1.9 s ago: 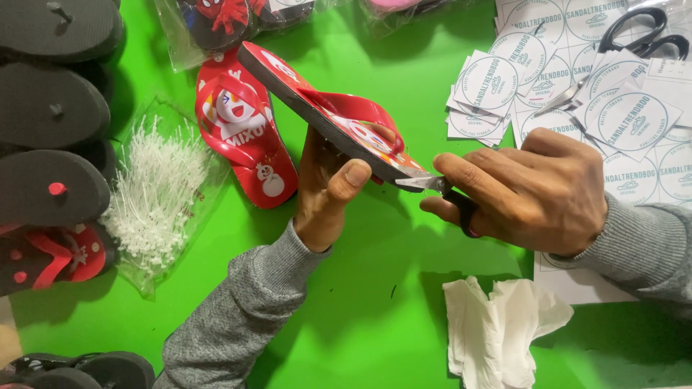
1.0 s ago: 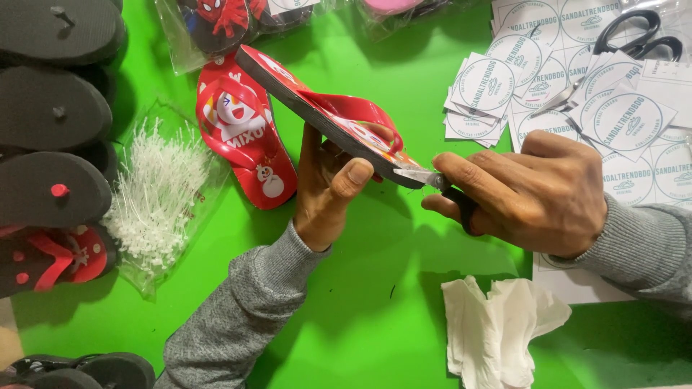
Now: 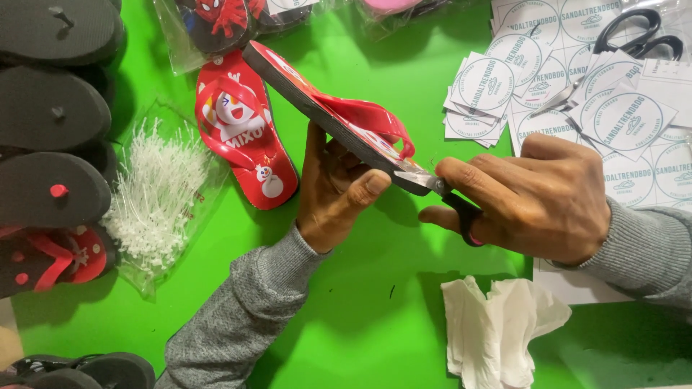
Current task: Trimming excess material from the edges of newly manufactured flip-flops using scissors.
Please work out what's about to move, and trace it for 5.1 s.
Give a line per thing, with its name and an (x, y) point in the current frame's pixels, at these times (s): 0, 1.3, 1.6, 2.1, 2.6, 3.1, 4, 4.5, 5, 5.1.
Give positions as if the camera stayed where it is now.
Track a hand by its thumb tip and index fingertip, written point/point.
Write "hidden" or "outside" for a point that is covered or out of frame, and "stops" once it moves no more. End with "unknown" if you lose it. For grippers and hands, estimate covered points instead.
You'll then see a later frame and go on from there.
red printed flip-flop: (335, 121) (340, 121) (343, 124) (343, 125) (345, 127) (347, 129) (323, 117) (331, 125) stops
left hand: (384, 176)/(350, 110) (403, 188)/(364, 118) (408, 192)/(369, 120) (412, 194)/(370, 117) (420, 202)/(373, 123) (421, 200)/(372, 128) (363, 178)/(339, 110) (347, 168)/(345, 115) stops
right hand: (417, 214)/(448, 177) (421, 223)/(448, 178) (420, 222)/(446, 178) (420, 231)/(445, 178) (430, 224)/(446, 175) (430, 215)/(451, 181) (418, 217)/(448, 169) (423, 206)/(446, 160) (424, 205)/(447, 161) (427, 200)/(448, 161)

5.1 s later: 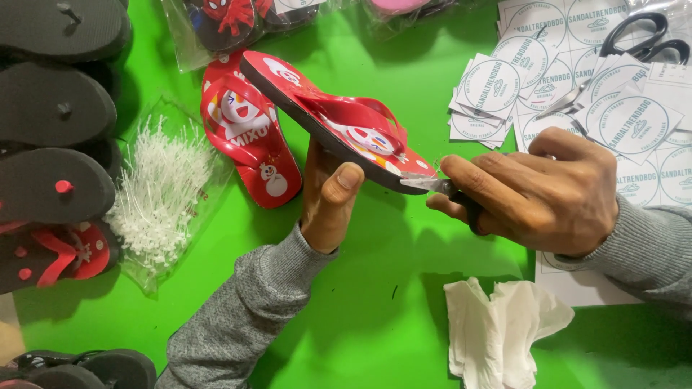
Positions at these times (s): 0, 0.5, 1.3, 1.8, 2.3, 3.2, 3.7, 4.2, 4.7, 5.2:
left hand: (356, 168)/(353, 118) (359, 169)/(355, 116) (368, 174)/(358, 119) (375, 176)/(358, 117) (375, 176)/(355, 117) (315, 171)/(335, 97) (342, 180)/(357, 106) (349, 181)/(360, 110) (360, 185)/(362, 109) (370, 188)/(363, 114)
right hand: (431, 200)/(452, 162) (428, 207)/(449, 166) (427, 209)/(453, 168) (422, 213)/(451, 167) (426, 214)/(457, 172) (430, 202)/(443, 163) (446, 181)/(446, 155) (447, 184)/(448, 159) (443, 190)/(449, 163) (440, 194)/(444, 160)

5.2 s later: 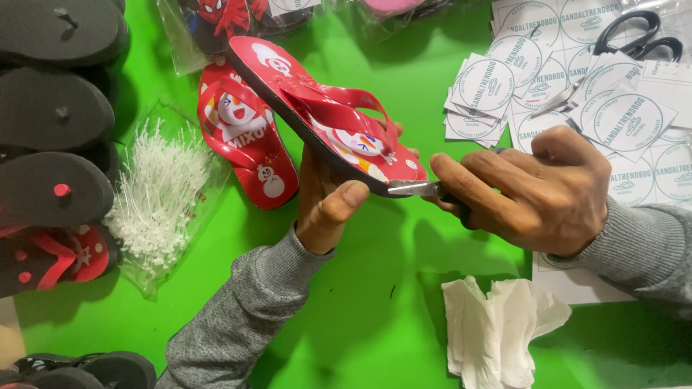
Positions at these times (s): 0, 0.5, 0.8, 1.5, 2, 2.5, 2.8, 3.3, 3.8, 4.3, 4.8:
red printed flip-flop: (324, 118) (328, 120) (327, 120) (331, 119) (333, 119) (332, 102) (346, 103) (335, 106) (413, 137) (427, 171) (344, 250)
small black-handled scissors with pink trim: (440, 191) (439, 193) (439, 195) (439, 195) (439, 195) (457, 180) (462, 217) (475, 203) (544, 193) (551, 166) (441, 244)
left hand: (366, 188)/(359, 115) (371, 191)/(361, 118) (367, 190)/(356, 116) (377, 194)/(364, 120) (380, 196)/(363, 122) (326, 195)/(368, 106) (345, 199)/(392, 118) (343, 195)/(379, 114) (410, 204)/(366, 121) (451, 188)/(413, 117) (368, 245)/(329, 227)
right hand: (435, 194)/(439, 160) (421, 201)/(433, 158) (428, 201)/(437, 159) (433, 202)/(440, 162) (442, 201)/(443, 163) (419, 207)/(446, 154) (422, 216)/(437, 180) (435, 189)/(450, 182) (472, 200)/(502, 167) (474, 214)/(492, 160) (418, 276)/(419, 220)

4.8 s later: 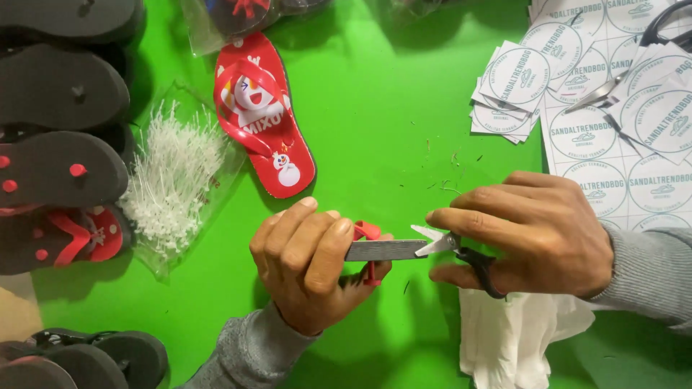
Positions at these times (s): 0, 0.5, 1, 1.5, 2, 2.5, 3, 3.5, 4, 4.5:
red printed flip-flop: (357, 251) (354, 230) (358, 227) (361, 218) (362, 224) (371, 231) (377, 239) (375, 233) (358, 227) (356, 224)
small black-handled scissors with pink trim: (456, 246) (455, 246) (455, 242) (454, 231) (456, 238) (454, 243) (451, 247) stops
left hand: (381, 245)/(342, 227) (389, 227)/(343, 203) (398, 228)/(353, 196) (395, 219)/(359, 179) (391, 229)/(361, 190) (380, 239)/(369, 199) (386, 243)/(376, 211) (386, 234)/(363, 216) (399, 228)/(347, 208) (397, 230)/(342, 204)
right hand: (432, 279)/(435, 221) (427, 277)/(432, 219) (427, 277)/(432, 212) (432, 287)/(432, 205) (432, 283)/(434, 211) (432, 294)/(431, 217) (432, 300)/(429, 224) (439, 307)/(433, 226) (420, 286)/(433, 222) (412, 274)/(433, 220)

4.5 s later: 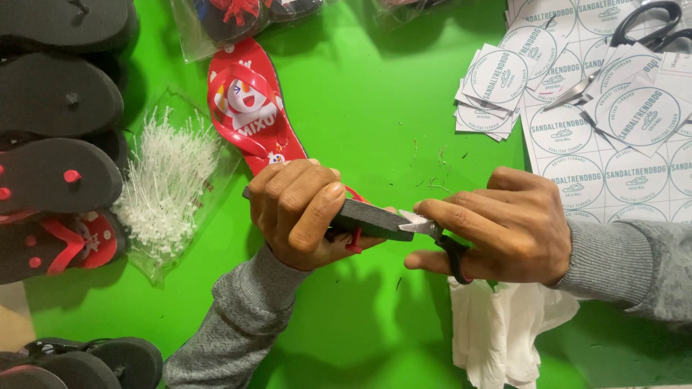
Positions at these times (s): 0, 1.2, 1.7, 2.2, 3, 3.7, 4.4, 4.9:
red printed flip-flop: (348, 214) (346, 215) (344, 218) (347, 218) (342, 222) (358, 238) (367, 207) (365, 201)
small black-handled scissors with pink trim: (438, 233) (439, 233) (438, 238) (442, 239) (458, 201) (458, 196) (456, 218) (461, 234)
left hand: (388, 221)/(334, 194) (384, 219)/(328, 191) (390, 223)/(326, 190) (394, 226)/(332, 191) (320, 213)/(384, 155) (314, 208)/(405, 174) (341, 204)/(322, 138) (347, 202)/(302, 142)
right hand: (403, 265)/(423, 211) (412, 270)/(422, 211) (408, 275)/(422, 215) (413, 279)/(425, 218) (417, 258)/(431, 181) (422, 249)/(430, 184) (412, 271)/(434, 193) (417, 285)/(435, 201)

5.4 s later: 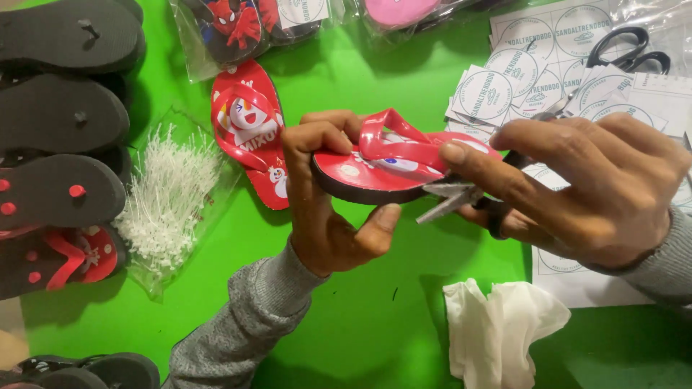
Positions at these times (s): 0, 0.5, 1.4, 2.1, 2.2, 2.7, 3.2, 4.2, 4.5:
red printed flip-flop: (402, 164) (407, 167) (411, 174) (385, 163) (383, 163) (384, 165) (382, 166) (377, 172) (378, 166)
small black-handled scissors with pink trim: (476, 194) (459, 198) (459, 209) (451, 197) (450, 196) (448, 200) (444, 201) (441, 199) (435, 197)
left hand: (390, 202)/(340, 151) (411, 209)/(365, 162) (423, 219)/(376, 169) (417, 201)/(358, 144) (414, 202)/(358, 146) (417, 205)/(364, 148) (421, 205)/(360, 146) (428, 216)/(356, 149) (414, 193)/(362, 146)
right hand: (457, 226)/(452, 157) (451, 210)/(430, 158) (459, 219)/(434, 163) (438, 219)/(423, 151) (433, 223)/(422, 153) (430, 225)/(417, 157) (420, 218)/(417, 160) (410, 225)/(410, 161) (414, 227)/(415, 163)

